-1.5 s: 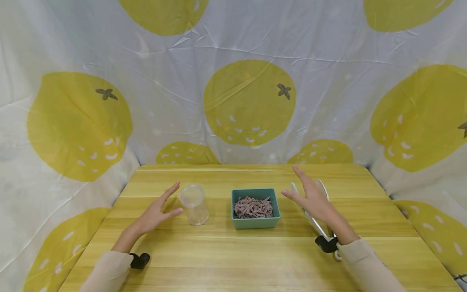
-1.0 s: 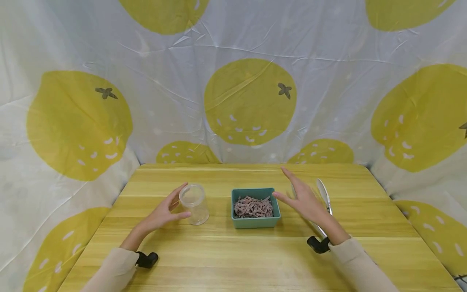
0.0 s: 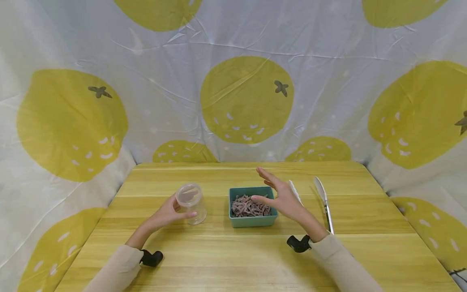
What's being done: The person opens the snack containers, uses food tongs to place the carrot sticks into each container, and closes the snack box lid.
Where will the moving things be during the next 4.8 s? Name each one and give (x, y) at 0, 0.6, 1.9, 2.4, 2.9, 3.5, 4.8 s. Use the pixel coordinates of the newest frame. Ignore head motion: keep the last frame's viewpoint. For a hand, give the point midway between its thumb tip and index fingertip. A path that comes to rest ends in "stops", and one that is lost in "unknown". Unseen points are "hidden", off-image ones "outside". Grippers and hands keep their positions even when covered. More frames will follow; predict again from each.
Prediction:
clear plastic jar: (192, 208) (193, 208) (223, 225) (228, 228) (231, 228) (231, 231) (230, 235)
round clear plastic lid: (188, 195) (192, 194) (228, 209) (234, 212) (236, 212) (236, 216) (235, 220)
left hand: (189, 202) (192, 200) (225, 219) (231, 223) (233, 224) (232, 227) (230, 233)
right hand: (251, 183) (243, 185) (233, 208) (228, 212) (230, 213) (230, 216) (229, 221)

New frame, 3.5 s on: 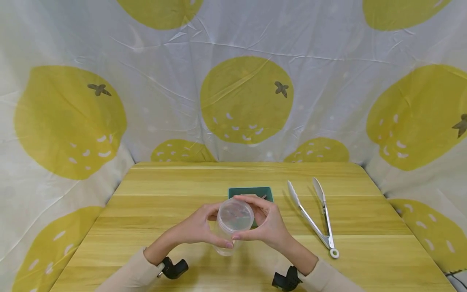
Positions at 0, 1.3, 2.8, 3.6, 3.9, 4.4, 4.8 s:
left hand: (231, 227) (230, 233) (234, 228) (232, 240) (232, 236) stops

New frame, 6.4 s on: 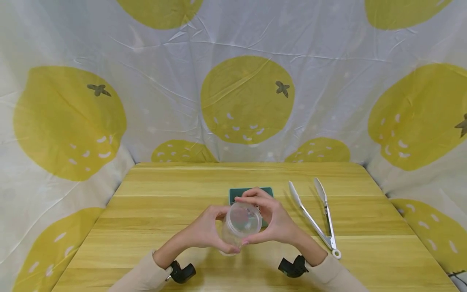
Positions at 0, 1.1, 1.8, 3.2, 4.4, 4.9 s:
right hand: (235, 221) (237, 220) (237, 221) (237, 216) (237, 216) (240, 209)

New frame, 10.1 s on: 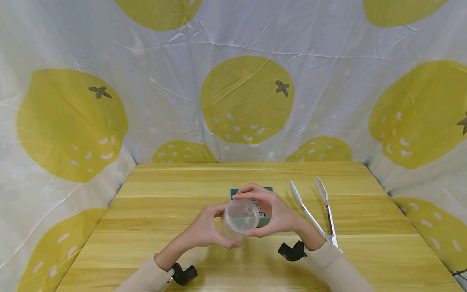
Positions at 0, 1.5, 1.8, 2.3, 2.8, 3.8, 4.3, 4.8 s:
round clear plastic lid: (242, 215) (240, 210) (239, 209) (240, 209) (240, 207) stops
right hand: (235, 217) (236, 209) (235, 211) (234, 210) stops

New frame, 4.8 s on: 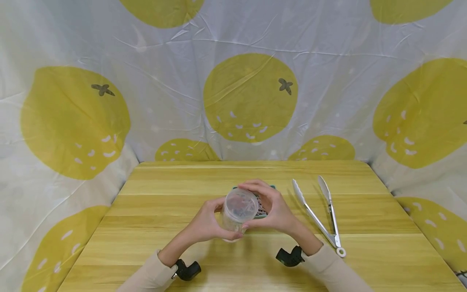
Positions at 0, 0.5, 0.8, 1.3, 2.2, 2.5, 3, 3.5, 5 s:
clear plastic jar: (235, 218) (236, 220) (235, 220) (233, 218) (215, 205) stops
round clear plastic lid: (241, 204) (242, 207) (242, 206) (242, 201) (246, 210) (243, 216) (234, 233) (227, 252) (227, 268)
left hand: (237, 221) (238, 223) (238, 223) (235, 218) (215, 205) (213, 202) stops
right hand: (236, 206) (236, 208) (236, 208) (236, 202) (240, 211) (237, 217) (228, 235) (221, 255) (221, 273)

